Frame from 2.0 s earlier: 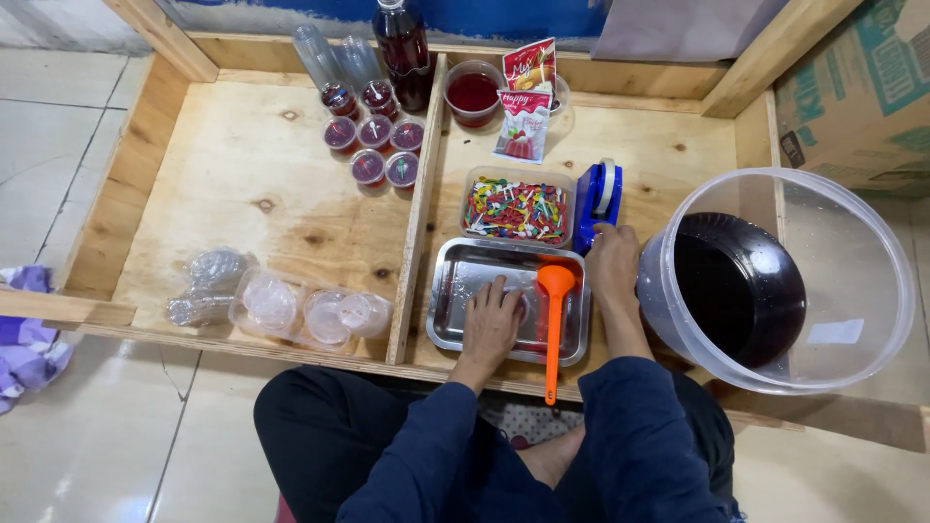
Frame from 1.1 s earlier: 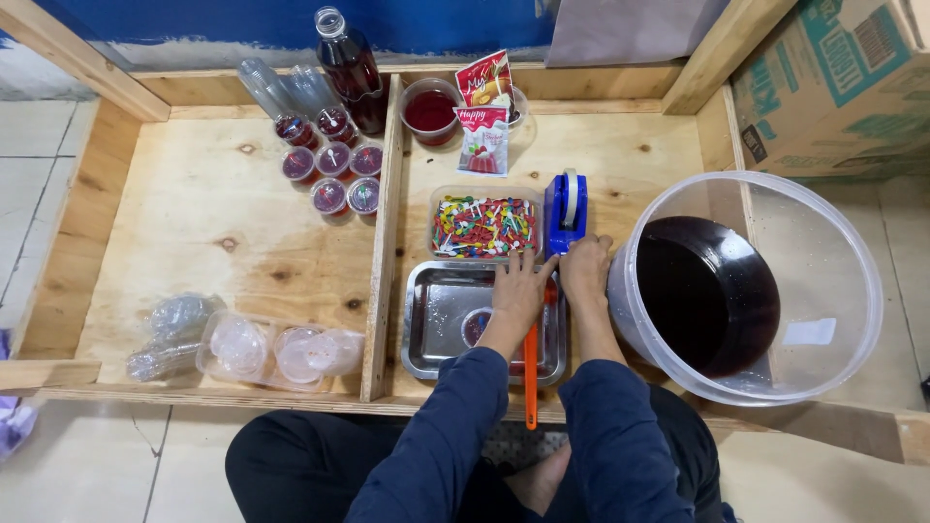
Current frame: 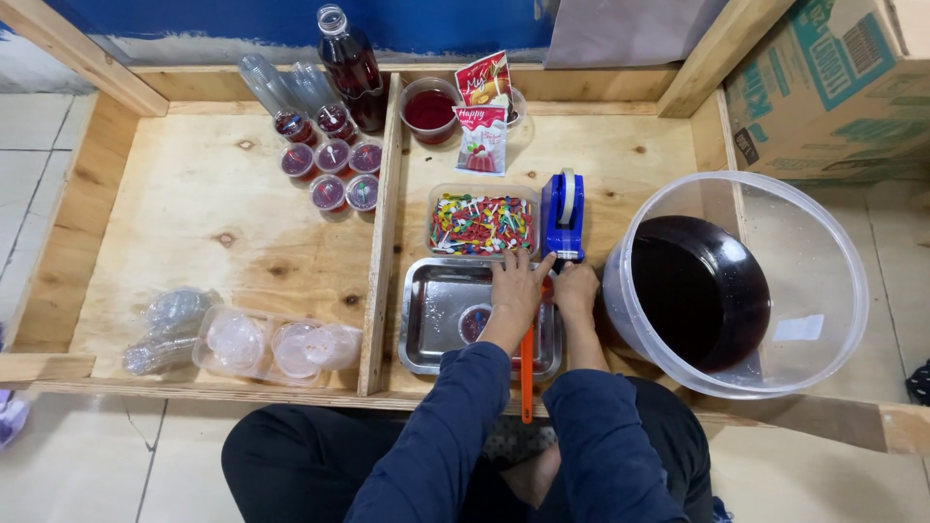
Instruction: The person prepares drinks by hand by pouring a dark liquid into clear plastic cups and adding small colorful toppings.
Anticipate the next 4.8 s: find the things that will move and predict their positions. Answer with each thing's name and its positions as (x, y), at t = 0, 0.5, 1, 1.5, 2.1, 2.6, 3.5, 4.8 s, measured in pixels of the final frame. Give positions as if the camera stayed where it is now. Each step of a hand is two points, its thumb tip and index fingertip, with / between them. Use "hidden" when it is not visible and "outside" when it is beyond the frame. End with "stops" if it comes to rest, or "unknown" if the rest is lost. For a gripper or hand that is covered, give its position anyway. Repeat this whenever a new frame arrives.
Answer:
left hand: (537, 276)/(553, 254) (543, 280)/(552, 254) (535, 277)/(553, 256) (505, 296)/(509, 280) (476, 342)/(474, 339) (478, 334)/(473, 337) (478, 328)/(462, 320) (458, 330)/(453, 320)
right hand: (572, 263)/(566, 274) (567, 262)/(567, 272) (560, 274)/(560, 279) (536, 286)/(534, 287) (477, 348)/(482, 347) (487, 340)/(492, 338) (487, 331)/(497, 311) (479, 325)/(477, 313)

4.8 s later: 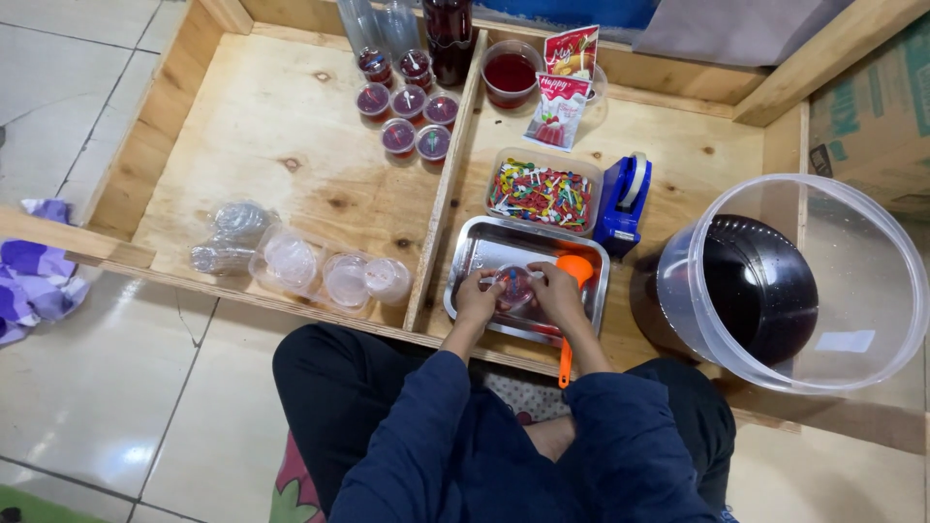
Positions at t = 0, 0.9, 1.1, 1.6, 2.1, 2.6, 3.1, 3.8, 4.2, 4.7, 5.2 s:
lidded cup of dark red drink: (513, 286) (422, 215) (381, 197) (365, 175) (357, 127) stops
small clear plastic cup: hidden hidden hidden hidden hidden hidden (385, 276) (513, 246) (570, 271) (552, 254) (571, 275)
orange plastic ladle: (571, 304) (571, 304) (571, 304) (571, 304) (571, 304) (571, 304) (571, 304) (571, 304) (571, 304) (569, 277) (794, 271)
left hand: (504, 282)/(499, 273) (413, 225)/(409, 209) (377, 205)/(371, 190) (359, 186)/(355, 173) (350, 140)/(347, 130) (352, 186)/(347, 160) (389, 308)/(380, 244) (412, 282)/(390, 241) (600, 293)/(559, 245) (581, 276)/(538, 226) (596, 298)/(557, 246)
right hand: (527, 280)/(525, 269) (445, 241)/(434, 210) (415, 223)/(395, 196) (397, 201)/(365, 183) (398, 170)/(370, 150) (386, 187)/(373, 166) (373, 297)/(374, 256) (533, 239)/(525, 225) (599, 273)/(575, 280) (557, 331)/(571, 314) (819, 349)/(813, 327)

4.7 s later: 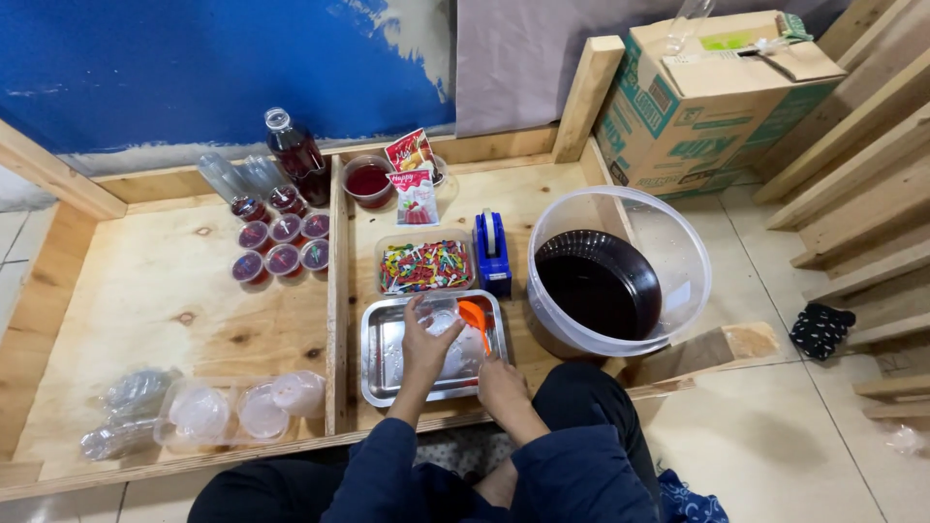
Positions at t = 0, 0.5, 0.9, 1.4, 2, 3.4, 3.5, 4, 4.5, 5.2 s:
small clear plastic cup: (437, 314) (460, 325) (496, 348) (490, 350) (493, 353) (489, 350) (484, 351) (483, 351) (487, 351) (490, 364)
orange plastic ladle: (480, 330) (609, 260) (598, 255) (567, 313) hidden (569, 286) (562, 294) (581, 280) (590, 285) (578, 299)
left hand: (467, 323)/(419, 295) (486, 337)/(442, 305) (519, 365)/(481, 326) (513, 367)/(478, 334) (514, 372)/(481, 337) (506, 369)/(475, 328) (505, 369)/(472, 330) (502, 368)/(468, 329) (504, 368)/(471, 331) (502, 384)/(475, 346)
right hand: (485, 383)/(492, 362) (644, 311)/(639, 297) (611, 250)/(615, 258) (579, 304)/(580, 310) (613, 263)/(614, 271) (577, 289)/(577, 286) (569, 298)/(567, 294) (594, 275)/(588, 276) (603, 284)/(601, 288) (629, 273)/(630, 275)

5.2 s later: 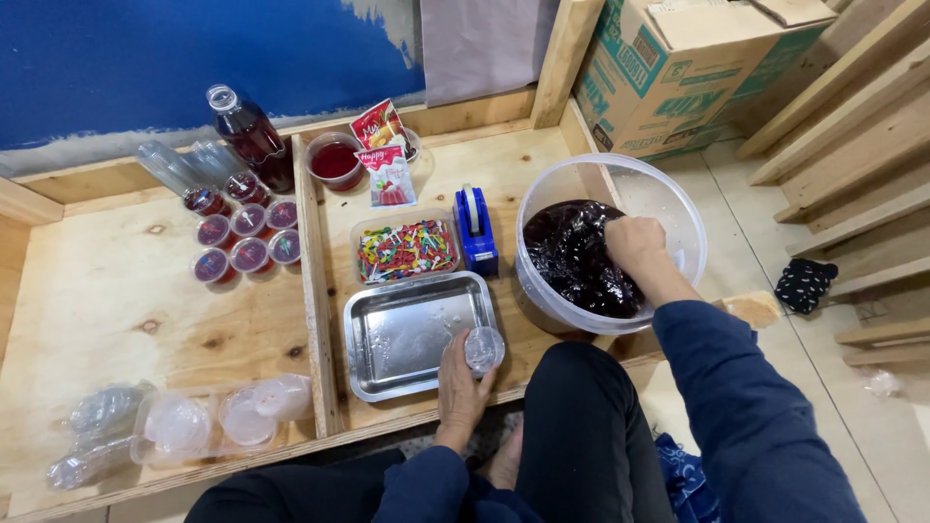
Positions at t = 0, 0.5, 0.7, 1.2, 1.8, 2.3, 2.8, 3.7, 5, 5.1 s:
small clear plastic cup: (484, 349) (487, 345) (487, 345) (486, 347) (482, 335) (491, 286) (491, 290) (499, 296) (492, 295) (491, 295)
orange plastic ladle: (568, 273) (558, 285) (559, 272) (568, 282) (579, 293) (575, 296) (572, 299) hidden (552, 289) (555, 279)
left hand: (498, 367)/(467, 331) (501, 362)/(468, 326) (500, 364)/(466, 328) (496, 364)/(465, 331) (490, 350)/(460, 317) (511, 308)/(471, 264) (507, 313)/(470, 269) (513, 319)/(478, 273) (507, 319)/(468, 273) (506, 320)/(468, 273)
right hand: (619, 242)/(619, 244) (562, 280)/(569, 279) (572, 265)/(576, 261) (618, 232)/(613, 239) (596, 276)/(592, 282) (582, 247)/(582, 254) (578, 294)/(582, 289) (598, 268)/(597, 276) (552, 291)/(557, 291) (565, 276)/(563, 275)

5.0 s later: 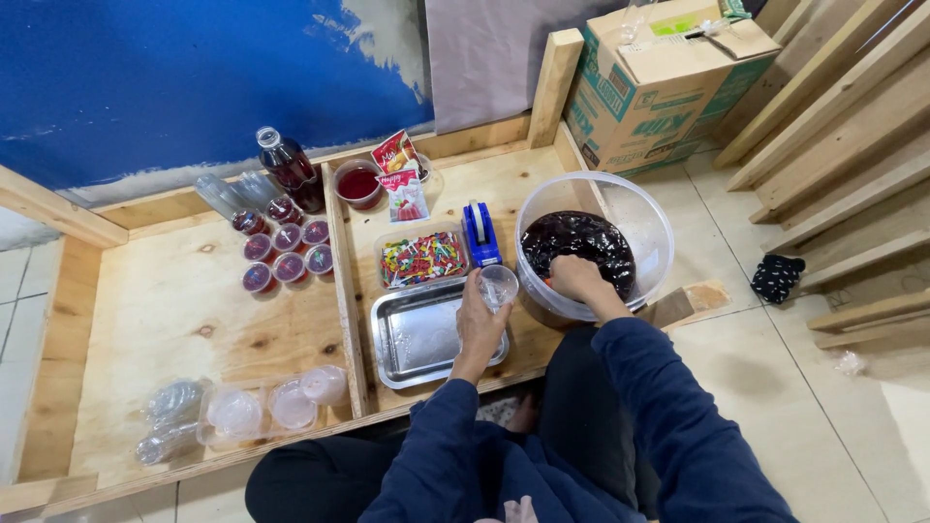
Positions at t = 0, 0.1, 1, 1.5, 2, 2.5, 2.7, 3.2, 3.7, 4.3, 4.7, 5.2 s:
orange plastic ladle: (549, 282) (551, 273) (567, 244) (583, 246) (583, 257) (566, 259) (552, 268) (531, 280) (585, 256) (581, 266) (576, 260) (531, 285)
right hand: (549, 283)/(554, 283) (559, 269)/(559, 269) (582, 257)/(583, 255) (603, 259)/(601, 256) (629, 264)/(624, 259) (629, 273)/(618, 265) (604, 288)/(591, 274) (585, 311)/(575, 296) (616, 281)/(609, 269) (624, 277)/(617, 267) (635, 283)/(626, 264) (581, 316)/(575, 297)

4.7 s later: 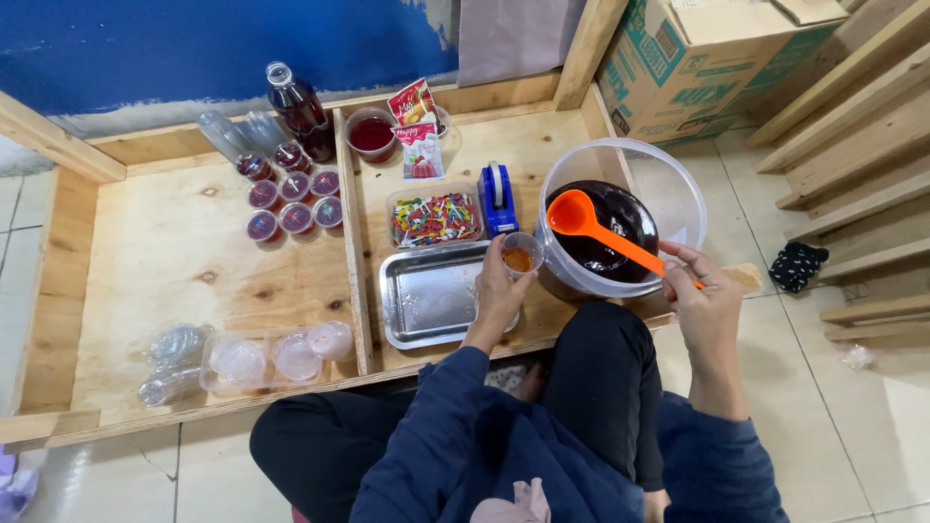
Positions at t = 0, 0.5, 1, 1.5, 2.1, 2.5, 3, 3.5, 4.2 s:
orange plastic ladle: (607, 237) (559, 260) (595, 228) (601, 250) (605, 248) (599, 246) (563, 252) (577, 238) (607, 253)
right hand: (669, 266)/(661, 244) (609, 295)/(604, 275) (647, 284)/(647, 272) (627, 265)/(626, 260) (670, 262)/(662, 249) (667, 265)/(656, 250) (613, 293)/(607, 276) (642, 290)/(637, 287) (651, 263)/(643, 255)

